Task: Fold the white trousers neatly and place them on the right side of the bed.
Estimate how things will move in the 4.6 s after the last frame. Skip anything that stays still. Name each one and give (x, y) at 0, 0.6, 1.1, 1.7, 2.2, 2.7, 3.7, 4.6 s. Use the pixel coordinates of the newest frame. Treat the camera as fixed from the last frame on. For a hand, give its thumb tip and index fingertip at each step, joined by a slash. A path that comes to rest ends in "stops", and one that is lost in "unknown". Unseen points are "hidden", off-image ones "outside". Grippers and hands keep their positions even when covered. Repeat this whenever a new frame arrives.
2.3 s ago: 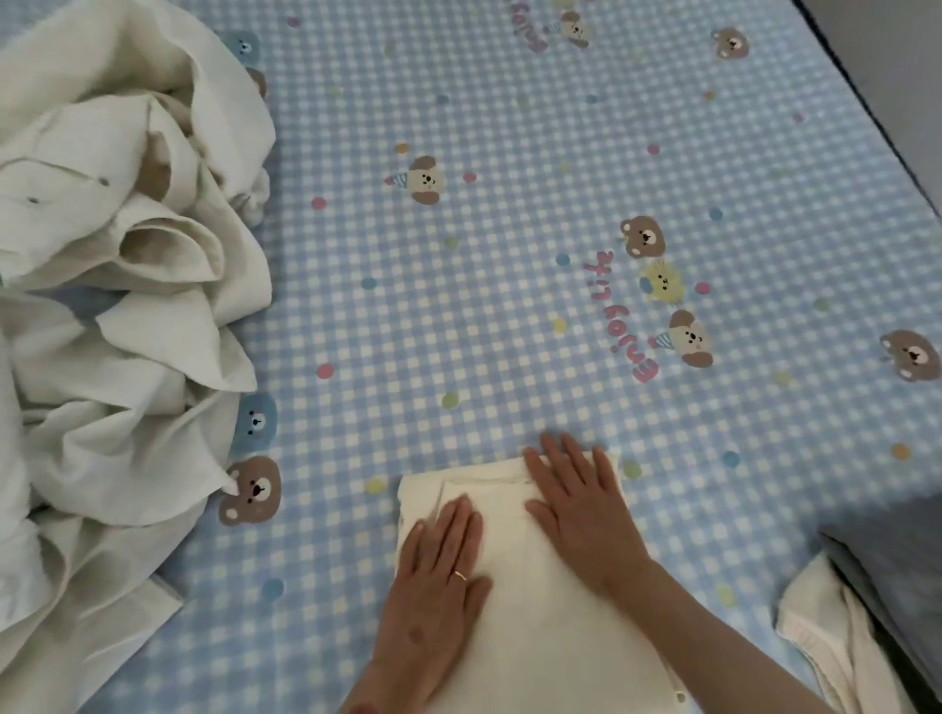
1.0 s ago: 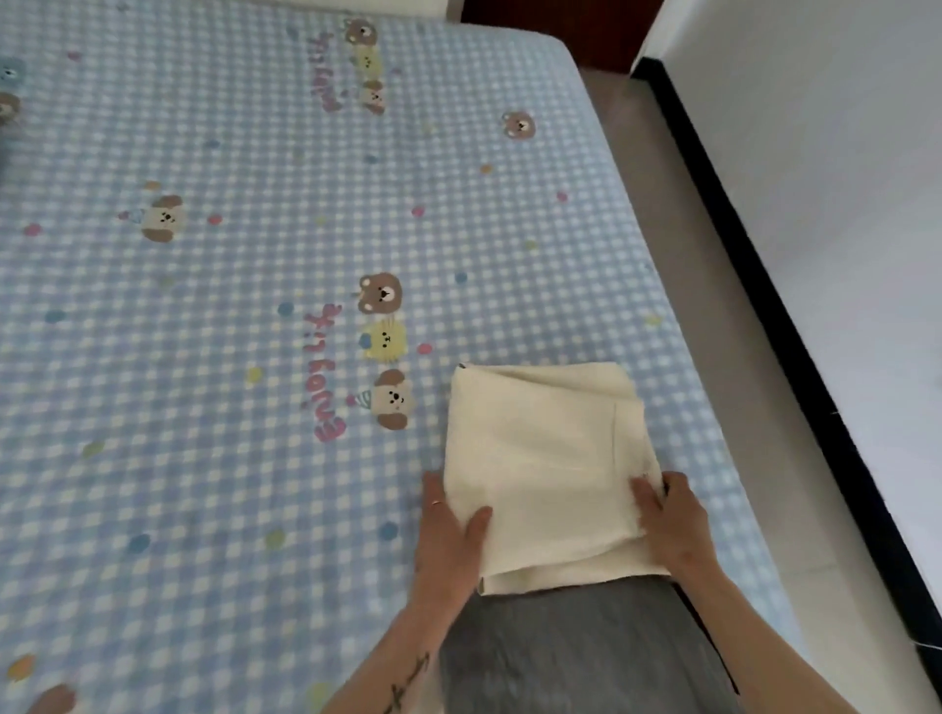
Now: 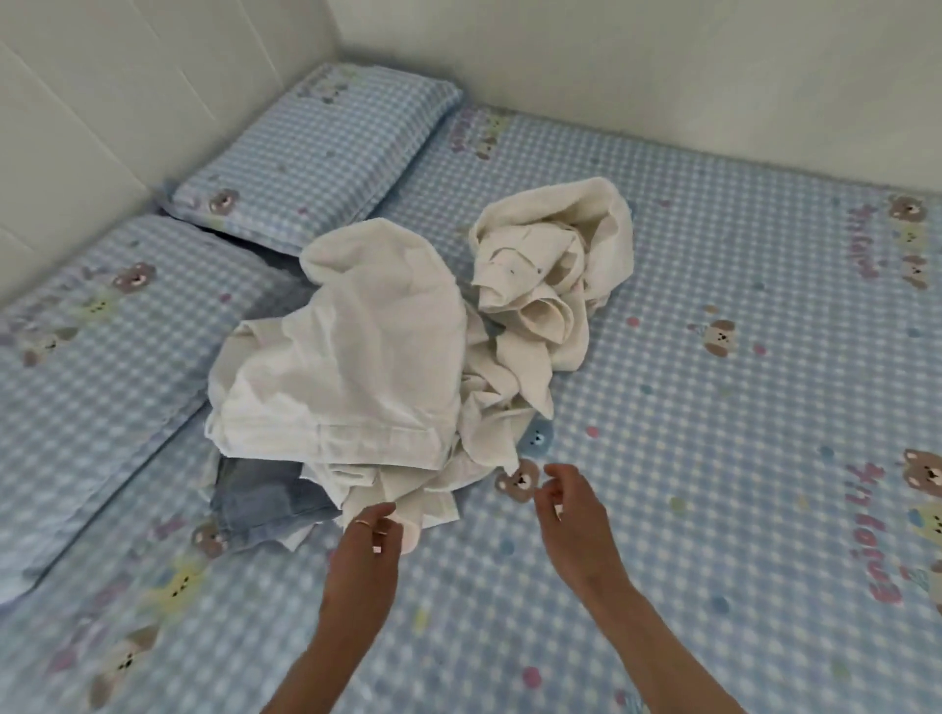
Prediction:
white trousers: (375, 353) (335, 327) (307, 171) hidden hidden hidden hidden hidden
left hand: (390, 526)/(392, 507) (254, 421)/(260, 386) (227, 359)/(245, 305) unknown
right hand: (535, 484)/(537, 466) (430, 400)/(436, 393) (518, 16)/outside unknown

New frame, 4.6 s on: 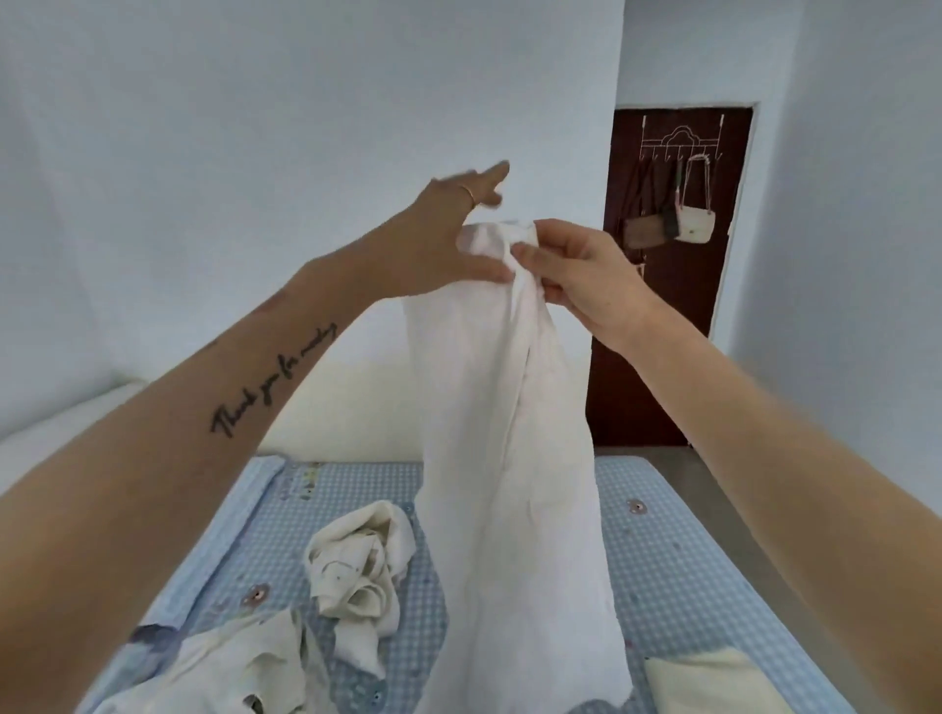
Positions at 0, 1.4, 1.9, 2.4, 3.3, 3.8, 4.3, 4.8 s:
white trousers: (508, 493) (528, 594) outside outside outside outside outside outside
left hand: (511, 275)/(503, 179) (340, 368)/(319, 387) outside outside outside outside outside/(577, 698) (586, 701)/(576, 700)
right hand: (517, 254)/(503, 248) (549, 440)/(565, 470) outside outside outside (551, 705)/(552, 701) outside outside

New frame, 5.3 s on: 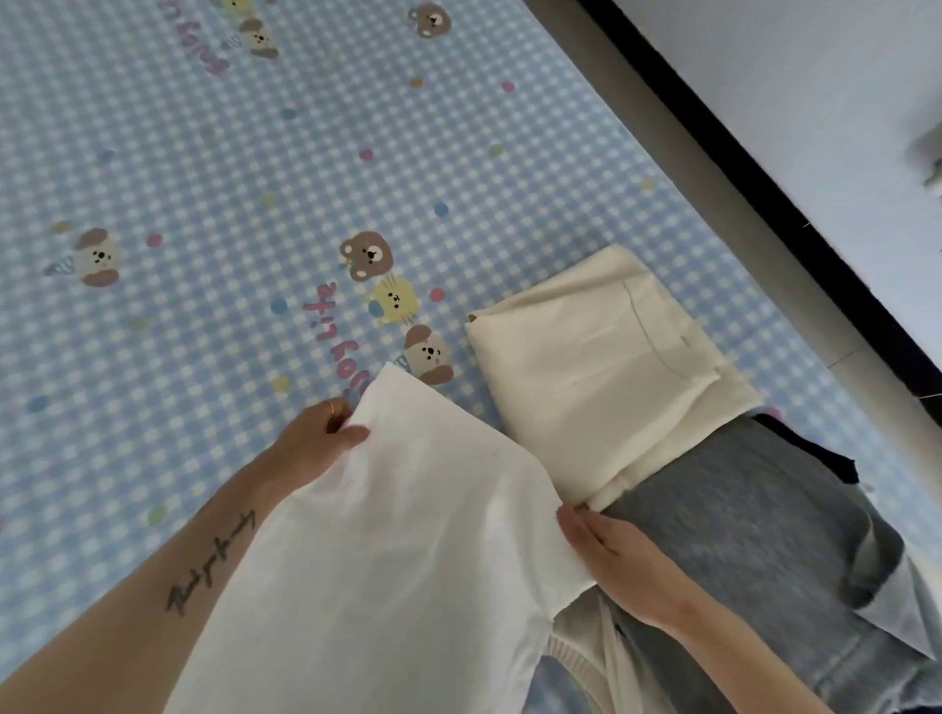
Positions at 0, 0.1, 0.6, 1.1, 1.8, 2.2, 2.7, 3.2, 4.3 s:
white trousers: (390, 574) (392, 573) (428, 571) (297, 709) outside outside outside outside outside
left hand: (367, 426)/(345, 433) (368, 428)/(347, 434) (377, 409)/(374, 396) outside/(182, 709) outside outside outside unknown
right hand: (558, 510)/(554, 549) (556, 510)/(571, 556) (601, 501)/(612, 494) (367, 597)/(343, 545) outside/(80, 681) outside outside unknown

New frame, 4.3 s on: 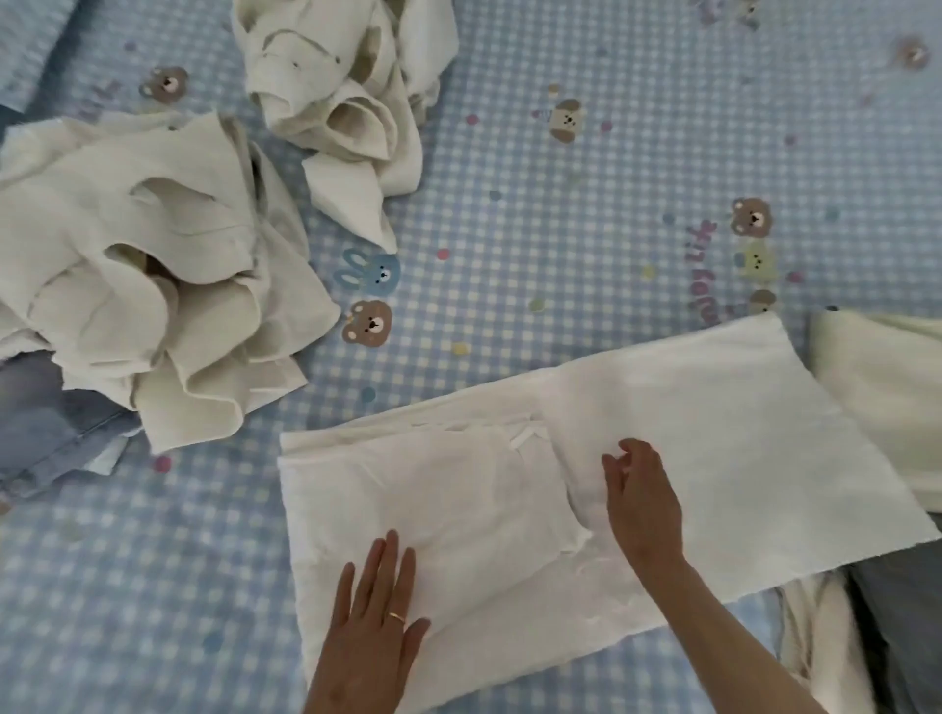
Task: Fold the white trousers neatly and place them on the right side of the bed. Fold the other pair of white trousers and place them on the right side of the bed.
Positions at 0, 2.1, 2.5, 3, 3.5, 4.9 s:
white trousers: (574, 493) (377, 549) (379, 541) (859, 455) outside hidden
left hand: (422, 600)/(410, 538) (307, 438)/(315, 439) (335, 579)/(276, 532) (635, 443)/(601, 388) (852, 413)/(834, 351) (153, 379)/(53, 322)
right hand: (609, 460)/(621, 449) (346, 662)/(332, 693) (528, 484)/(563, 458) (926, 412)/(918, 424) outside (210, 296)/(234, 251)

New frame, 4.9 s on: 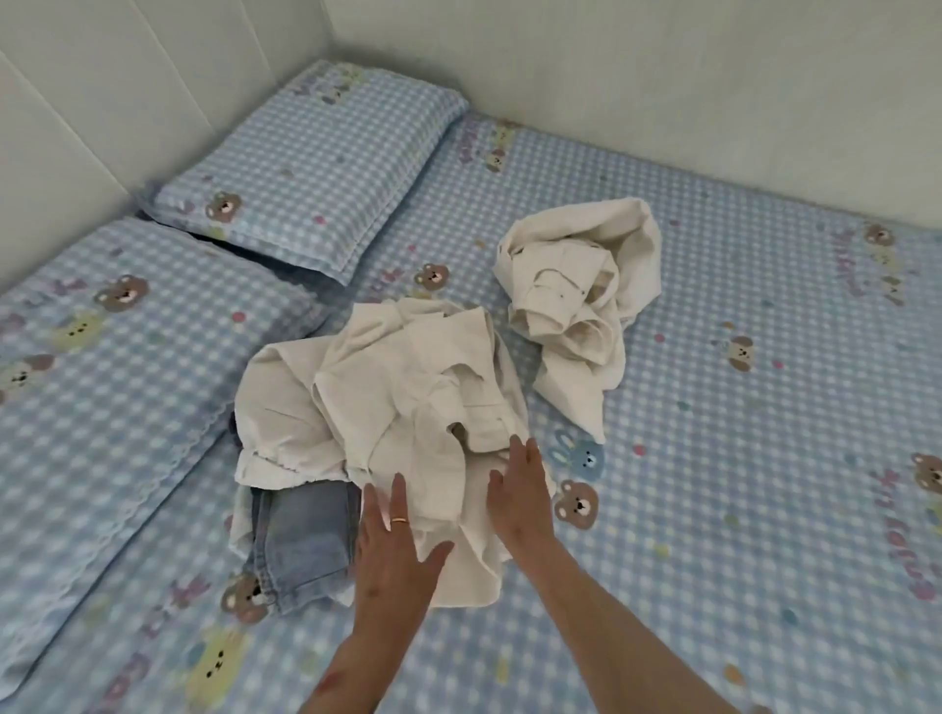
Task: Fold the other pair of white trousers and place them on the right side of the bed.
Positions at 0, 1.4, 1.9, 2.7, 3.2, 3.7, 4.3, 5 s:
off-white trousers with pockets: (434, 412) (846, 243) outside hidden outside outside outside outside

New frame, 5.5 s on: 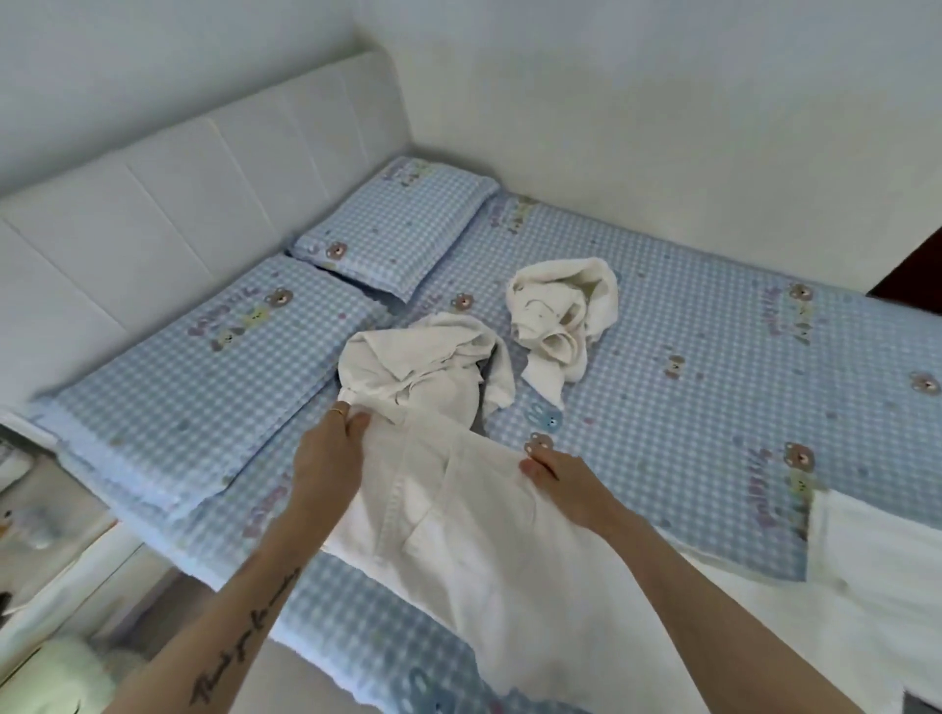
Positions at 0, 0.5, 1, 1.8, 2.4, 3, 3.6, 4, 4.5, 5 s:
off-white trousers with pockets: (552, 589) (461, 548) (491, 571) (526, 577) (625, 598) (737, 613) (701, 601) (631, 606) (701, 607) (740, 607)
left hand: (357, 409)/(355, 419) (303, 477)/(305, 487) (306, 491)/(301, 500) (464, 506)/(459, 495) (530, 520)/(531, 517) (809, 589)/(808, 562) (676, 587)/(682, 597) (615, 575)/(632, 595) (696, 575)/(694, 574) (774, 554)/(781, 555)
right hand: (524, 461)/(529, 481) (423, 476)/(428, 474) (403, 553)/(415, 530) (632, 542)/(637, 541) (734, 546)/(756, 556) (845, 543)/(837, 555) (725, 613)/(764, 618) (674, 607)/(716, 605) outside/(915, 708) (856, 668)/(878, 662)

